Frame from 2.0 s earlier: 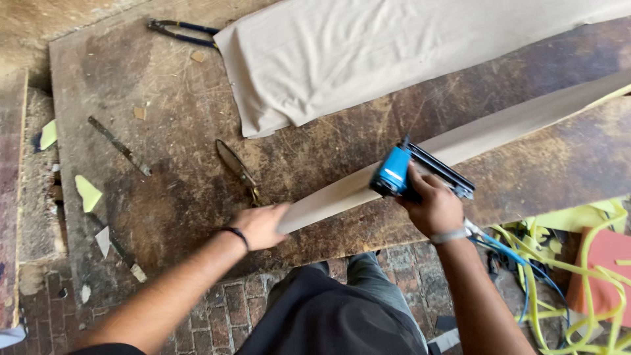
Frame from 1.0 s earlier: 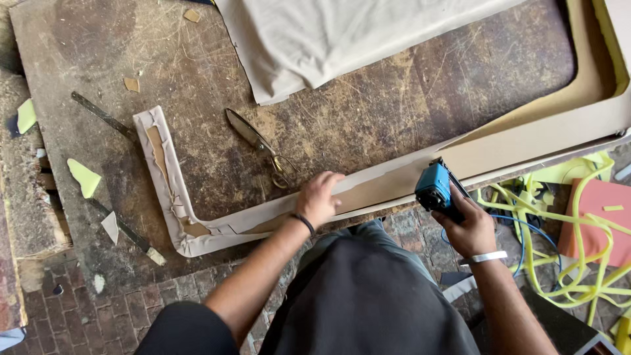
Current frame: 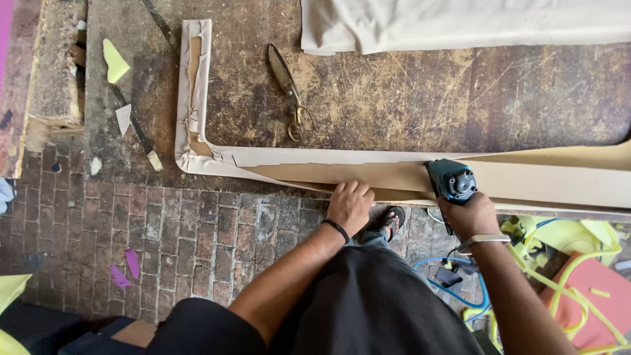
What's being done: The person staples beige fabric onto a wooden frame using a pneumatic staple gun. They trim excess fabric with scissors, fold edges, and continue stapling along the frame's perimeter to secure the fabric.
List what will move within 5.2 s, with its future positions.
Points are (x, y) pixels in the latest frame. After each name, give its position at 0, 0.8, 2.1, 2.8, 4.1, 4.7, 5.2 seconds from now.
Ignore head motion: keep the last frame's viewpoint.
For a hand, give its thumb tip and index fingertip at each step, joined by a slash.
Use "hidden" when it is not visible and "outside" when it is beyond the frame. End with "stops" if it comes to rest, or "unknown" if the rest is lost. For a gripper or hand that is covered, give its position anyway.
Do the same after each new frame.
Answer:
fabric-covered wooden frame: (414, 177) (433, 174) (401, 178) (415, 177) (417, 178) (413, 180) (437, 179)
blue pneumatic staple gun: (453, 184) (412, 213) (545, 266) (578, 234) (546, 299) (537, 304) (539, 308)
left hand: (365, 201)/(365, 199) (376, 180)/(369, 177) (376, 206)/(381, 176) (499, 231)/(505, 227) (523, 243)/(537, 223) (516, 237)/(519, 226) (509, 247)/(517, 227)
right hand: (438, 199)/(456, 198) (404, 232)/(417, 228) (519, 274)/(529, 275) (562, 248)/(570, 254) (527, 310)/(534, 309) (522, 314)/(526, 314) (524, 318)/(532, 317)

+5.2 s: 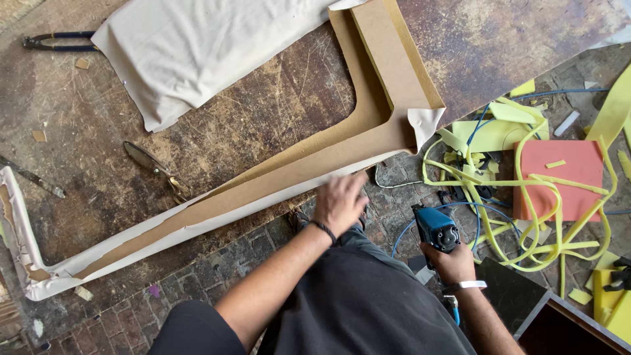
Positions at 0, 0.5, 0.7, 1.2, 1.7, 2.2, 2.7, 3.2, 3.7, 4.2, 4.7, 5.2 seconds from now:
fabric-covered wooden frame: (276, 181) (268, 184) (267, 182) (269, 186) (270, 186) (241, 201) (241, 201) (241, 201) (241, 201) (223, 214) (224, 217) (225, 220)
blue pneumatic staple gun: (436, 229) (408, 204) (390, 198) (385, 177) (417, 186) (447, 110) (433, 56) (424, 68) stops
large brass-handled scissors: (160, 170) (160, 170) (160, 170) (160, 170) (160, 170) (160, 170) (186, 161) (318, 106) (371, 79) (343, 73) (342, 68) (362, 78)
left hand: (366, 198)/(361, 179) (354, 169)/(344, 169) (352, 165)/(344, 164) (345, 169)/(336, 153) (338, 186)/(326, 143) (232, 172)/(217, 163) (205, 161)/(205, 159) (333, 111)/(331, 112) (319, 76)/(322, 85) (310, 65)/(313, 72) (310, 69)/(314, 75) (314, 77)/(317, 79)
right hand: (425, 246)/(436, 240) (399, 224)/(406, 222) (385, 218)/(396, 208) (384, 198)/(392, 192) (410, 205)/(416, 198) (440, 131)/(452, 124) (431, 83)/(435, 47) (351, 140)/(337, 144) (377, 110)/(390, 127) (357, 98)/(364, 120) (358, 92)/(366, 113) (376, 108)/(391, 125)

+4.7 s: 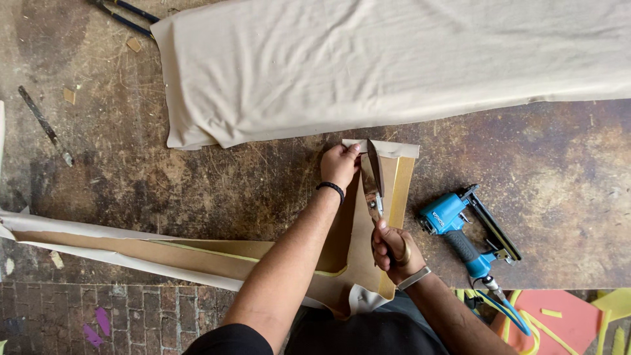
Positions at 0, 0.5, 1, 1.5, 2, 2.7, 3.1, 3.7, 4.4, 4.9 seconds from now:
fabric-covered wooden frame: (202, 261) (202, 263) (204, 270) (203, 268) (196, 262) (176, 256) (187, 263) (197, 262) (204, 266) (204, 268)
large brass-handled scissors: (377, 200) (395, 215) (423, 172) (420, 192) (408, 229) (403, 222) (401, 223) (473, 180) (450, 163) (441, 156)
long tan fabric scrap: hidden hidden hidden (332, 97) (316, 91) stops
left hand: (357, 145)/(358, 150) (357, 154)/(360, 156) (366, 148)/(366, 149) (336, 113)/(325, 90) (389, 159)/(389, 152) (388, 158)/(388, 149) (376, 154)/(376, 152) (383, 150)/(383, 153) (391, 151)/(390, 150) (390, 152)/(393, 150)
right hand: (383, 219)/(380, 242) (394, 241)/(400, 262) (431, 193)/(453, 180) (420, 218)/(435, 221) (389, 254)/(407, 264) (386, 244)/(402, 258) (394, 255)/(401, 271) (480, 211)/(498, 191) (465, 182)/(470, 162) (460, 169)/(461, 152)

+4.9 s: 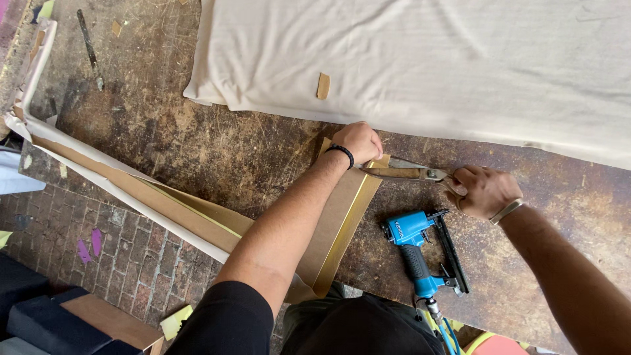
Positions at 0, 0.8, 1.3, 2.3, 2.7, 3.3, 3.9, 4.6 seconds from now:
fabric-covered wooden frame: (182, 214) (166, 204) (161, 205) (164, 210) (166, 207) (180, 211) (179, 214) (187, 218)
blue pneumatic staple gun: (424, 251) (424, 251) (424, 251) (424, 251) (424, 251) (409, 222) (408, 220) (443, 234)
large brass-handled scissors: (426, 174) (471, 175) (470, 167) stops
left hand: (377, 157)/(381, 156) (372, 155)/(362, 162) (364, 170)/(366, 171) (364, 191)/(363, 165) (361, 170)/(366, 159) (369, 182)/(376, 166) (372, 185)/(376, 169) (362, 184)/(368, 173)
right hand: (445, 191)/(452, 175) (486, 206)/(493, 196) (376, 166)/(371, 174) (356, 169)/(357, 180) (418, 238)/(447, 236) (435, 246)/(424, 209) (431, 239)/(421, 209) (439, 253)/(449, 224)

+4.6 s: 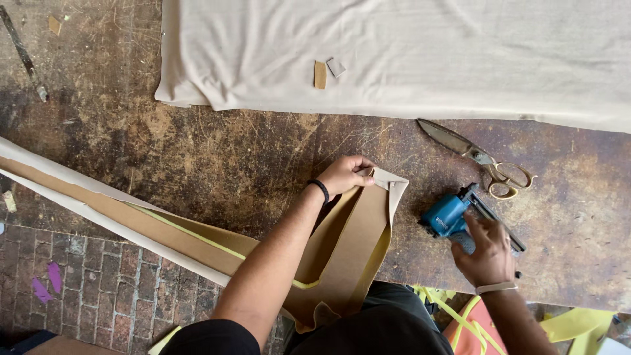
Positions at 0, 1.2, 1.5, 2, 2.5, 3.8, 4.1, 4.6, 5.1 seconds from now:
fabric-covered wooden frame: (182, 240) (297, 219) (289, 223) (286, 234) (292, 240) (210, 222) (224, 226) (226, 228) (233, 210)
blue pneumatic staple gun: (465, 222) (431, 192) (431, 192) (431, 192) (431, 192) (460, 213) (474, 182) (432, 164) (562, 207)
left hand: (374, 180)/(377, 168) (371, 143)/(369, 145) (369, 149)/(375, 160) (367, 153)/(376, 154) (378, 158)/(388, 165) (419, 168)/(416, 163) (427, 168)/(414, 164) (428, 178)/(418, 164) (371, 206)/(361, 185)
right hand: (457, 240)/(465, 211) (374, 170)/(395, 139) (351, 167)/(376, 159) (373, 169)/(371, 187) (356, 170)/(382, 169) (453, 242)/(477, 211) (470, 211)/(486, 215) (440, 188)/(446, 189) (547, 232)/(570, 216)

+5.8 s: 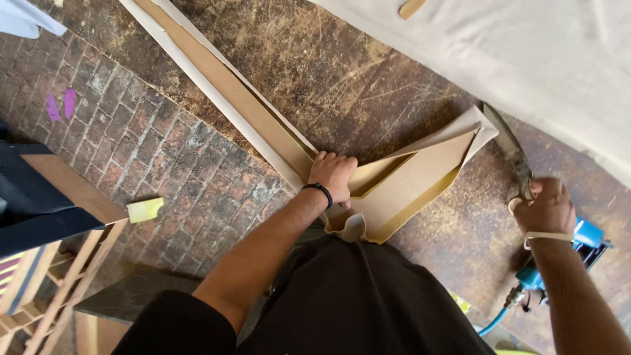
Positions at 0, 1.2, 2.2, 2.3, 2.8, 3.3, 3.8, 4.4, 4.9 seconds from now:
fabric-covered wooden frame: (256, 123) (252, 128) (257, 128) (257, 130) (264, 133) (266, 127) (265, 132) (261, 134) (260, 135)
large brass-handled scissors: (521, 168) (429, 217) (446, 164) (406, 158) (371, 164) (433, 146) (410, 177) (395, 210) (373, 216)
left hand: (347, 204)/(346, 172) (392, 190)/(388, 183) (368, 184)/(359, 188) (369, 186)/(357, 188) (375, 184)/(363, 190) (369, 183)/(364, 178) (382, 176)/(376, 176) (376, 177)/(374, 175) (379, 145)/(378, 144)
right hand: (517, 200)/(538, 183) (464, 233)/(489, 260) (514, 188)/(527, 153) (475, 142)/(486, 127) (440, 132)/(441, 117) (512, 156)/(517, 124) (462, 197)/(463, 171) (412, 238)/(436, 235) (386, 239)/(410, 240)

